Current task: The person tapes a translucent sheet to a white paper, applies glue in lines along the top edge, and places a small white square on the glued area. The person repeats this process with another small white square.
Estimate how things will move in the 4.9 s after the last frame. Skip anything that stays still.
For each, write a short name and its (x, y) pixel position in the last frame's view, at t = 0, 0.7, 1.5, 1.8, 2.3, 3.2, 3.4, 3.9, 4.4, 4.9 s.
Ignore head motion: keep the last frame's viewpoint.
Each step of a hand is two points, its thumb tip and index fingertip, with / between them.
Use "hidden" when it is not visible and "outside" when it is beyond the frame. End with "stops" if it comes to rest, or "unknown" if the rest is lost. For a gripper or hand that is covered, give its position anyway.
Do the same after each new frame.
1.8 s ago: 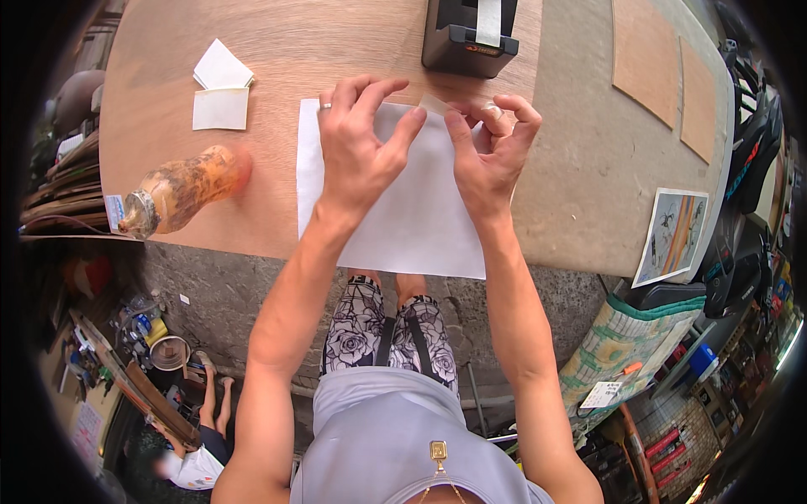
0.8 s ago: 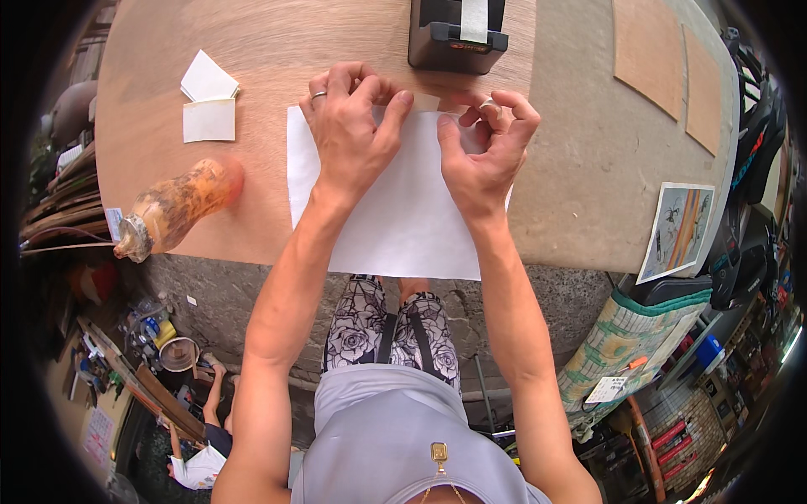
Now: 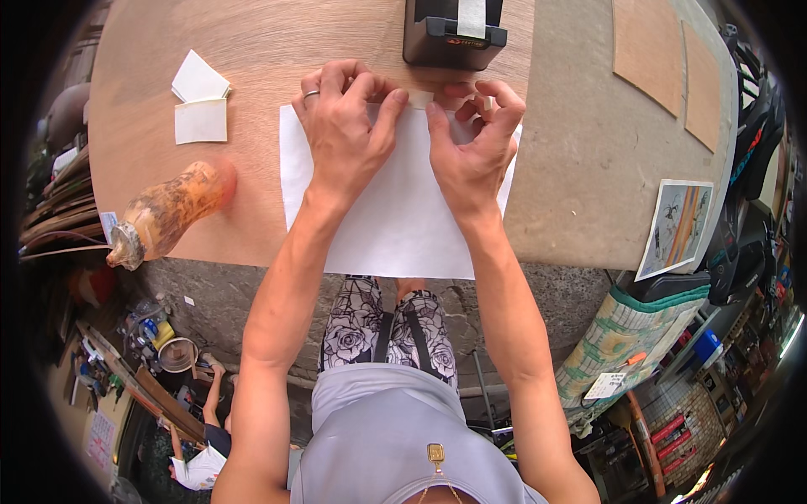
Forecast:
left hand: (402, 96)/(386, 97) (399, 100)/(386, 97) (392, 99)/(356, 68) (404, 104)/(372, 74) (389, 112)/(392, 104) (397, 127)/(408, 108) (403, 133)/(416, 112) (407, 134)/(420, 114) (391, 136)/(410, 105) (382, 134)/(400, 105)
right hand: (434, 106)/(476, 87) (433, 107)/(474, 87) (431, 108)/(471, 89) (433, 107)/(473, 87) (441, 108)/(480, 89) (445, 112)/(491, 93) (446, 112)/(494, 93) (450, 110)/(495, 94) (455, 109)/(497, 95) (458, 107)/(498, 95)

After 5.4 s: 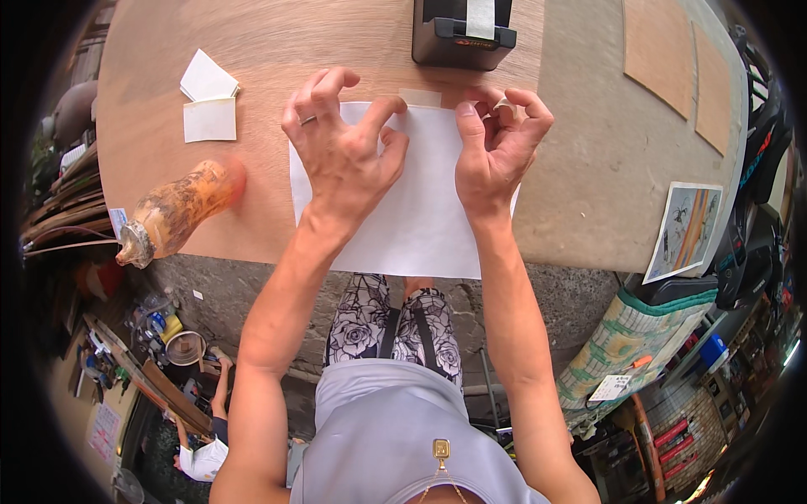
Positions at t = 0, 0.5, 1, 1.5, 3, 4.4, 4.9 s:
piece of masking tape: (503, 103) (502, 104) (492, 106) (480, 109) (280, 193) (284, 181) (283, 182)
left hand: (389, 134)/(399, 115) (417, 130)/(434, 111) (449, 132)/(457, 87) (455, 125)/(466, 78) (278, 183)/(267, 167) (279, 170)/(266, 161) (278, 168)/(268, 160)
right hand: (463, 107)/(506, 94) (466, 109)/(506, 93) (478, 116)/(486, 85) (452, 148)/(481, 72) (310, 196)/(302, 170) (307, 196)/(302, 167) (308, 197)/(297, 172)

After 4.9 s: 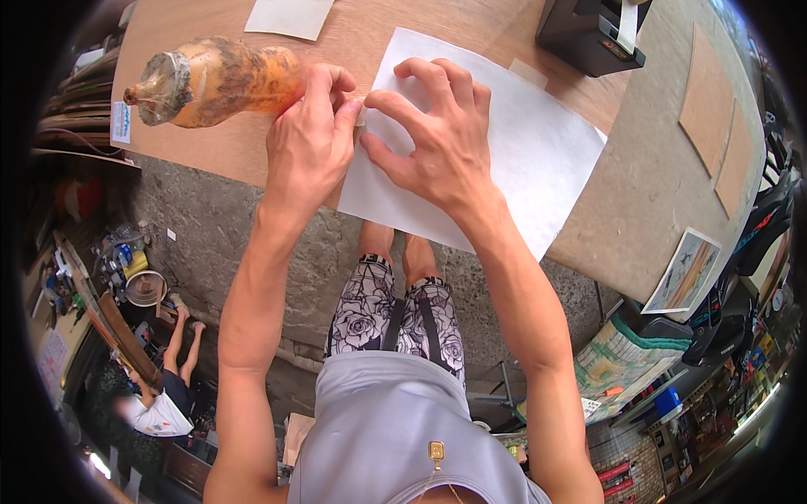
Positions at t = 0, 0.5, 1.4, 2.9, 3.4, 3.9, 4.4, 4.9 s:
left hand: (354, 97)/(344, 85) (358, 98)/(347, 84) (359, 106)/(354, 79) (359, 136)/(356, 101) (368, 140)/(348, 103) (362, 141)/(343, 99) (364, 143)/(347, 109) (364, 144)/(344, 111)
right hand: (375, 140)/(377, 107) (375, 137)/(380, 111) (376, 137)/(382, 110) (387, 135)/(381, 107) (398, 126)/(379, 114) (408, 124)/(383, 113) (411, 130)/(379, 124) (414, 118)/(382, 109)

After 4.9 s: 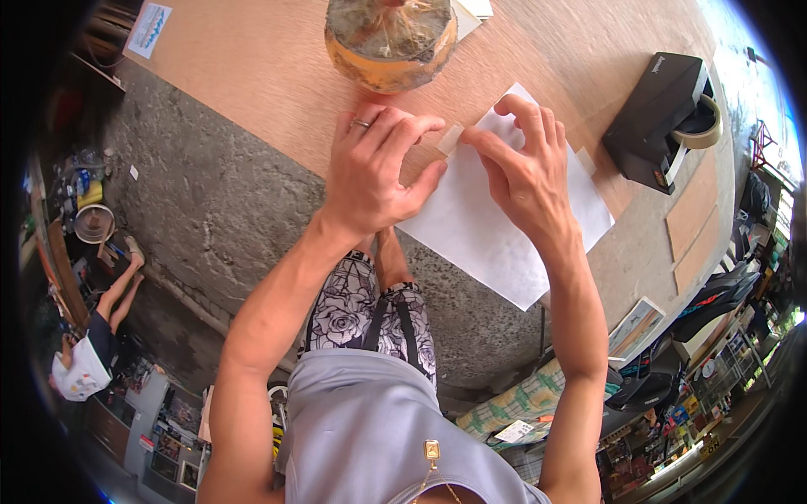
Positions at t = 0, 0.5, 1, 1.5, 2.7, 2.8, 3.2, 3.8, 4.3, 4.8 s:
orange glue squeeze bottle: (391, 40) (391, 40) (391, 40) (391, 40) (391, 40) (391, 40) (391, 40) (391, 40) (371, 18) (524, 280)
left hand: (435, 165)/(437, 130) (435, 166)/(433, 123) (447, 178)/(466, 148) (508, 238)/(546, 198) (546, 240)/(582, 220) (533, 252)/(566, 233) (509, 273)/(542, 252) (406, 256)/(414, 208) (418, 66)/outside (563, 317)/(550, 272)
right hand: (483, 158)/(467, 142) (453, 173)/(452, 140) (490, 266)/(525, 239) (511, 291)/(527, 291) (507, 281)/(515, 276) (509, 283)/(518, 278) (524, 288)/(537, 280) (526, 276)/(540, 262) (504, 299)/(534, 285) (499, 349)/(536, 261)

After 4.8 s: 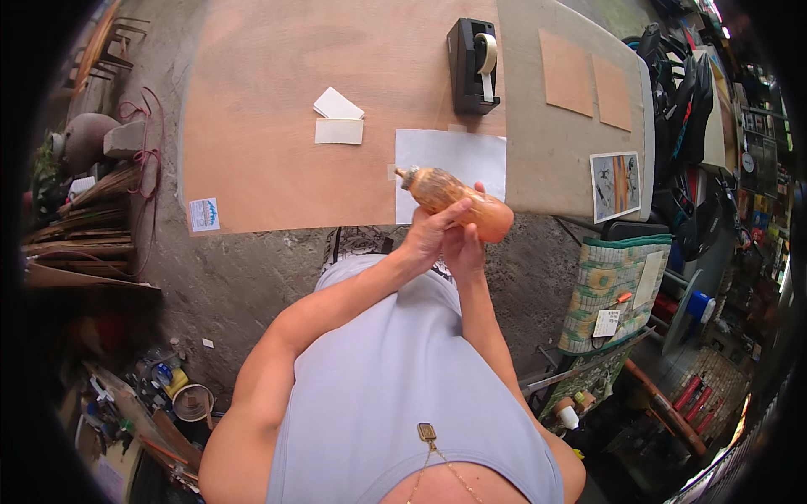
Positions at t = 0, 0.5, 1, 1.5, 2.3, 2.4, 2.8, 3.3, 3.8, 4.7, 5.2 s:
orange glue squeeze bottle: (456, 202) (552, 156) (510, 124) (465, 110) (418, 114) (419, 113) (418, 112) (419, 112) (422, 111) stops
left hand: (467, 199)/(466, 189) (382, 165)/(361, 154) (385, 164)/(355, 148) (381, 160)/(350, 145) (374, 165)/(338, 150) stops
right hand: (461, 233)/(464, 191) (566, 165)/(563, 133) (487, 140)/(498, 93) (466, 110)/(463, 89) (410, 116)/(418, 91) (410, 116)/(418, 90) (412, 113)/(418, 89) (413, 114)/(419, 92) (416, 114)/(420, 91) (419, 115)/(423, 92) (422, 116)/(426, 94)

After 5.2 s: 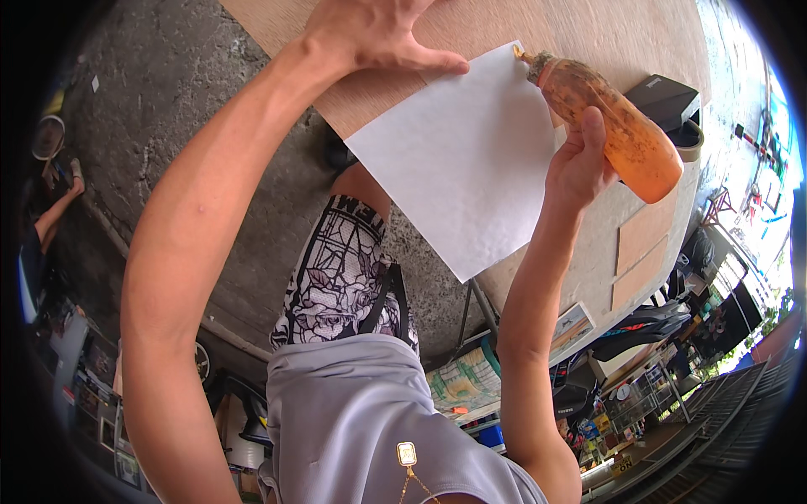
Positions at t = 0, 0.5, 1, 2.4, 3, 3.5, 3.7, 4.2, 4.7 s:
orange glue squeeze bottle: (608, 123) (606, 133) (604, 151) hidden (606, 206) (606, 218) (606, 222) (606, 230) (605, 238)
right hand: (590, 112)/(618, 105) (587, 122)/(620, 116) (588, 141)/(621, 135) unknown

